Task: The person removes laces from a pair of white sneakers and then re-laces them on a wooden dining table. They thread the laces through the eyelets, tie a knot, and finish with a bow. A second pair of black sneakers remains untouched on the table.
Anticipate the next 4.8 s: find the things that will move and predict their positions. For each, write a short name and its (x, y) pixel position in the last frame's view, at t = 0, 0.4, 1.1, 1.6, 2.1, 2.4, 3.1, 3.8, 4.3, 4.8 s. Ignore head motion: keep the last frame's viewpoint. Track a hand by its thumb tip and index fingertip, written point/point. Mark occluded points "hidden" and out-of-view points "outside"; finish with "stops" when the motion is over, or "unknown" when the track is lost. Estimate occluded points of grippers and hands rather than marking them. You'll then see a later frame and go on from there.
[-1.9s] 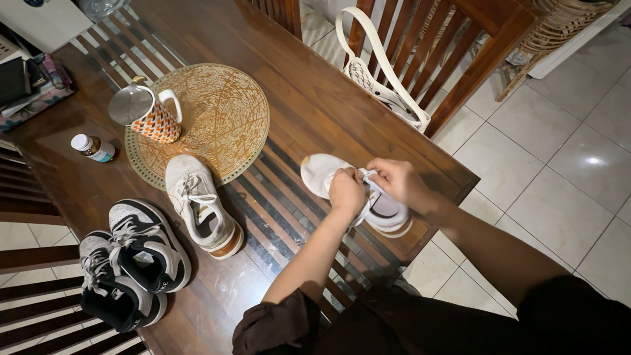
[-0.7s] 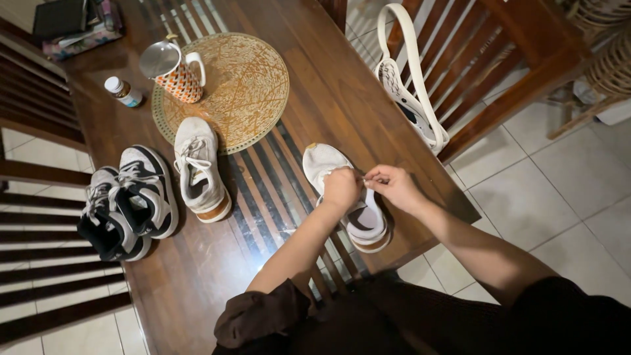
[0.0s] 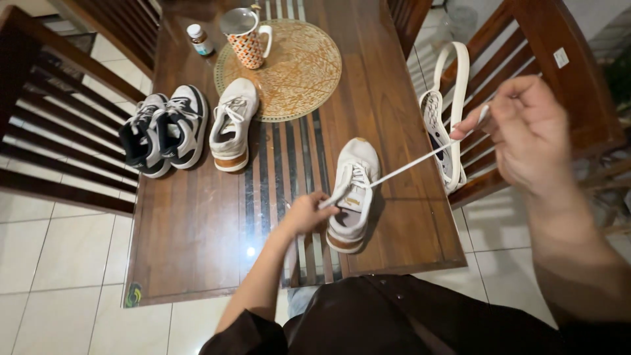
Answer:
white shoelace: (369, 183) (358, 173) (354, 172) (342, 172) (344, 154) (343, 151) (355, 163) (364, 157) (355, 154) (360, 163)
left hand: (333, 209)/(327, 199) (324, 154)/(310, 127) (346, 181)/(342, 186) (344, 167)/(342, 162) (357, 159)/(345, 144) (352, 159)/(338, 136) (354, 165)/(350, 158) (369, 158)/(371, 161) (359, 162)/(353, 150) (352, 166)/(352, 163)
right hand: (504, 95)/(496, 100) (399, 116)/(410, 107) (367, 158)/(364, 161) (353, 162)/(350, 160) (361, 157)/(354, 158) (352, 157)/(349, 151) (361, 154)/(357, 159) (370, 140)/(373, 135) (368, 160)/(366, 157) (373, 162)/(368, 163)

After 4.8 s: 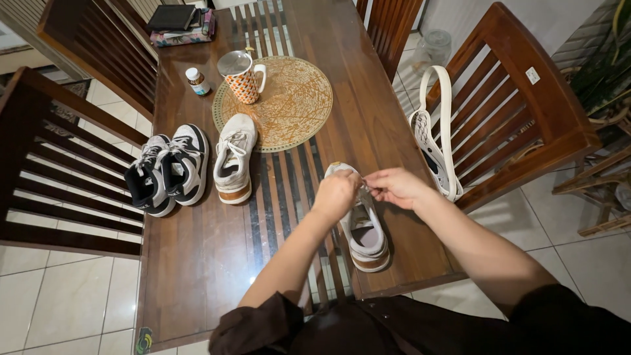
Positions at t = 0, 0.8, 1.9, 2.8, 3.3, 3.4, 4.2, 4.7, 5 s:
white sneaker with brown heel: (360, 218) (285, 156) (385, 185) (457, 188) stops
white sneaker with brown heel: (235, 158) (231, 160) (343, 187) (417, 189) stops
black and white sneaker: (149, 176) (149, 176) (149, 176) (149, 176) (161, 172) (167, 171) (307, 197) (345, 210) (346, 215)
black and white sneaker: (186, 164) (186, 164) (186, 164) (186, 164) (195, 159) (197, 158) (340, 188) (380, 200) (380, 205)
white shoelace: (363, 184) (293, 144) (385, 173) (456, 182) stops
left hand: (355, 187)/(355, 185) (265, 171)/(251, 166) (366, 225)/(364, 225) (205, 186)/(190, 178) (155, 184)/(142, 176) (161, 186)/(153, 182) (306, 212)/(292, 205) (348, 229)/(333, 224) (347, 233)/(330, 225)
right hand: (374, 182)/(370, 183) (297, 161)/(299, 151) (400, 190)/(396, 178) (268, 178)/(269, 161) (176, 171)/(194, 169) (177, 170)/(195, 167) (334, 197)/(344, 200) (372, 211)/(379, 209) (368, 215)/(377, 211)

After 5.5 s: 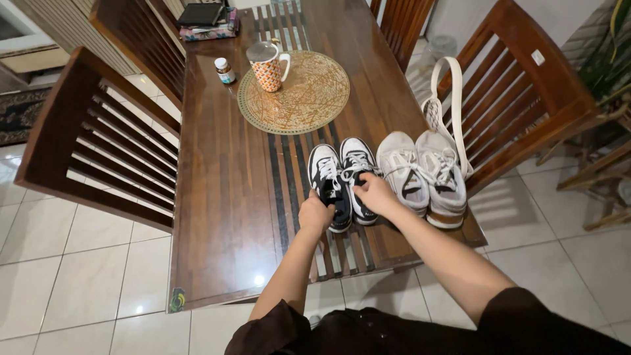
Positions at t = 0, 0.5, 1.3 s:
white sneaker with brown heel: (442, 177) (445, 184) (367, 192)
white sneaker with brown heel: (403, 175) (405, 183) (328, 196)
black and white sneaker: (329, 186) (330, 186) (237, 216)
black and white sneaker: (361, 179) (364, 182) (284, 199)
white shoelace: (441, 168) (442, 166) (363, 176)
left hand: (332, 205)/(314, 195) (333, 209)/(314, 192) (253, 234)/(241, 216)
right hand: (355, 187)/(360, 179) (419, 189)/(430, 173) (335, 204)/(335, 188)

